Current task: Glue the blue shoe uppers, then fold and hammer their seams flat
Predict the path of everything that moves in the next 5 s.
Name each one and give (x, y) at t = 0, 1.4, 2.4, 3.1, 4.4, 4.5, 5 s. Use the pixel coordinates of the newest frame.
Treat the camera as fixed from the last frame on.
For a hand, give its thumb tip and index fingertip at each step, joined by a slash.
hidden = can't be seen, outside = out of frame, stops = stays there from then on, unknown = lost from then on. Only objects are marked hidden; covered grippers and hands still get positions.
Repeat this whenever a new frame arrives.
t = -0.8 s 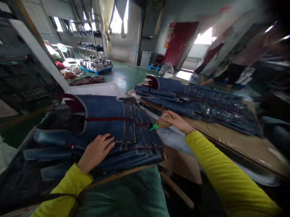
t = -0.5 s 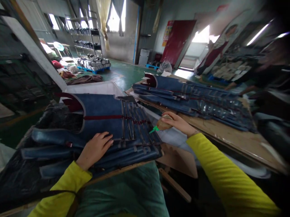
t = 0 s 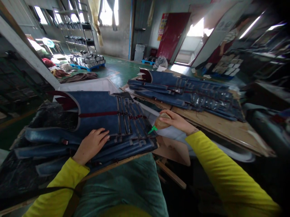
glue bottle with green nozzle: (161, 123) (169, 123) (162, 115) (159, 111) (150, 101) (150, 101) (154, 104)
right hand: (160, 119)/(159, 115) (171, 121)/(170, 115) (164, 113)/(165, 109) (160, 109)/(161, 106) (150, 99)/(154, 96) (150, 99)/(154, 96) (154, 100)/(156, 99)

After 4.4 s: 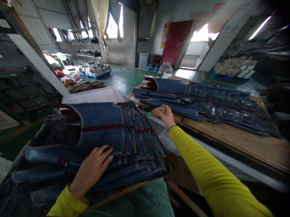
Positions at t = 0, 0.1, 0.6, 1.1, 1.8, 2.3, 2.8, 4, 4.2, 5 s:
glue bottle with green nozzle: (157, 112) (157, 112) (162, 116) (156, 112) (166, 124) (166, 123) (167, 126) (182, 144) (183, 143) (174, 135)
right hand: (157, 110)/(161, 106) (157, 110)/(161, 107) (161, 112)/(164, 110) (154, 109)/(158, 106) (165, 118)/(167, 118) (165, 118)/(167, 117) (168, 121)/(169, 121) (180, 137)/(179, 135) (183, 137)/(181, 135) (176, 131)/(175, 128)

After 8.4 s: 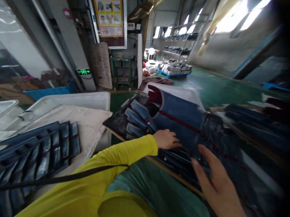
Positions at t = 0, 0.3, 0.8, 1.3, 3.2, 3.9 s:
left hand: (182, 147)/(178, 143) (166, 144)/(166, 142) (122, 113)/(119, 113) unknown
right hand: (197, 164)/(201, 147) (162, 143)/(165, 133) (158, 151)/(161, 138) (173, 143)/(173, 140) unknown

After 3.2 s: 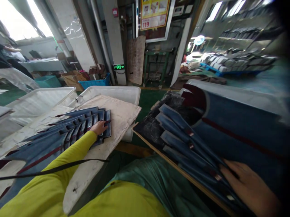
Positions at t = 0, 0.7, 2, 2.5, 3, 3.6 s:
blue shoe upper with red stripe: (106, 124) (107, 124) hidden outside (246, 140) (232, 132)
left hand: (106, 127)/(105, 123) (100, 143)/(105, 136) unknown

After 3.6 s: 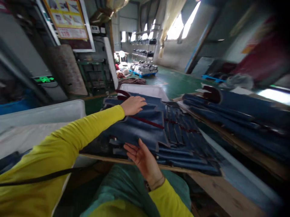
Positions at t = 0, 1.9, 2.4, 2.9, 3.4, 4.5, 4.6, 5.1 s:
blue shoe upper with red stripe: (138, 121) (159, 119) stops
blue shoe upper with red stripe: hidden hidden (70, 140) (142, 124) (136, 125) (136, 124) (136, 123) (136, 127)
right hand: (139, 140)/(131, 141) (79, 195)/(87, 151) (74, 204)/(81, 169) (140, 144)/(138, 143) (144, 147)/(140, 148) (150, 144)/(153, 148) (151, 144)/(154, 148) (158, 164)/(153, 163)

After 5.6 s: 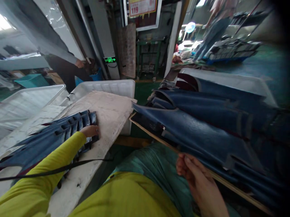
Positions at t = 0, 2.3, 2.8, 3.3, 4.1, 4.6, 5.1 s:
blue shoe upper with red stripe: (93, 123) (138, 67) (223, 104) (185, 117) (198, 118) (199, 117) (203, 109)
right hand: (185, 159)/(180, 156) (159, 128)/(166, 98) (230, 135)/(207, 136) unknown

